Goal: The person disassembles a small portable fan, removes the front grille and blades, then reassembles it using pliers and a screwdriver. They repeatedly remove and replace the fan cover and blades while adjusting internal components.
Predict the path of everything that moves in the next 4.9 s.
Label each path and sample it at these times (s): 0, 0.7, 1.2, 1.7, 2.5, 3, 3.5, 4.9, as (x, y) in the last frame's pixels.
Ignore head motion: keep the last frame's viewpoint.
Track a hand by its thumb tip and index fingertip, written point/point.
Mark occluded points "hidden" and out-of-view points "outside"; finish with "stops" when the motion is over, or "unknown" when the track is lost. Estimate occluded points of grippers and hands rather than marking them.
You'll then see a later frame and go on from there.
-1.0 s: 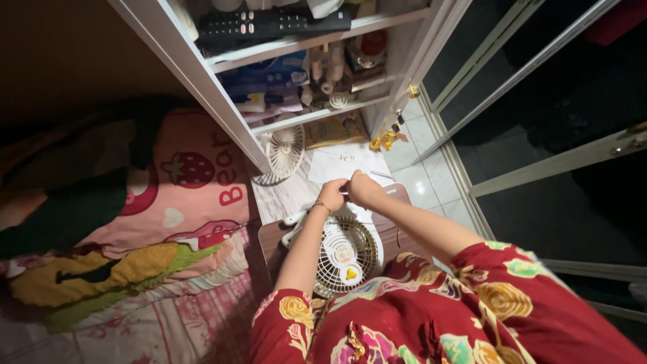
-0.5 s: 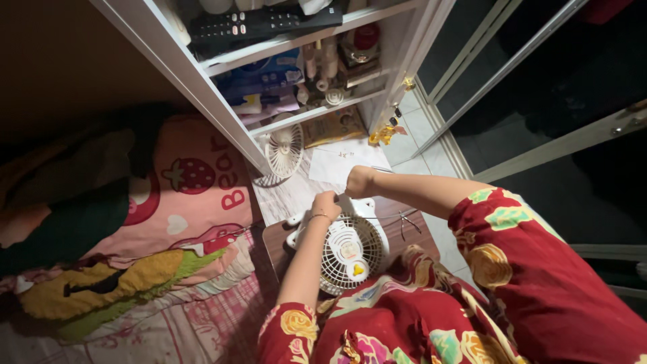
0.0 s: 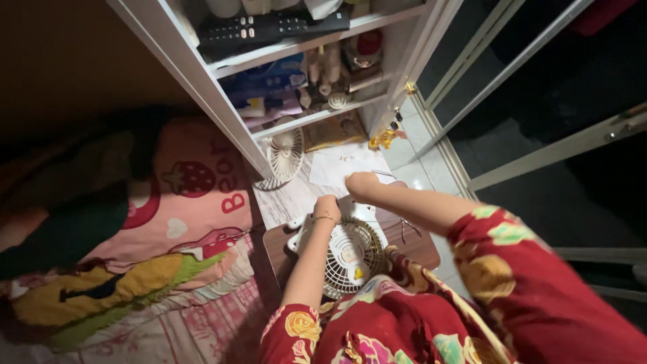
small white portable fan: (346, 253) (344, 253) (345, 251) (345, 253) (344, 250) (339, 250) (330, 234) (331, 236)
black-handled screwdriver: hidden hidden (343, 195) (351, 198) (351, 191) (348, 177) hidden hidden
left hand: (333, 206)/(335, 204) (331, 205)/(332, 205) (333, 209)/(334, 205) (332, 210)/(331, 207) (350, 199)/(348, 183) (351, 186)/(355, 177) (350, 165)/(347, 157) (343, 173)/(328, 141)
right hand: (354, 192)/(354, 189) (356, 193)/(358, 187) (355, 194)/(356, 194) (347, 192)/(362, 196) (351, 192)/(363, 191) (341, 180)/(354, 175) (335, 154)/(344, 161) (328, 160)/(340, 167)

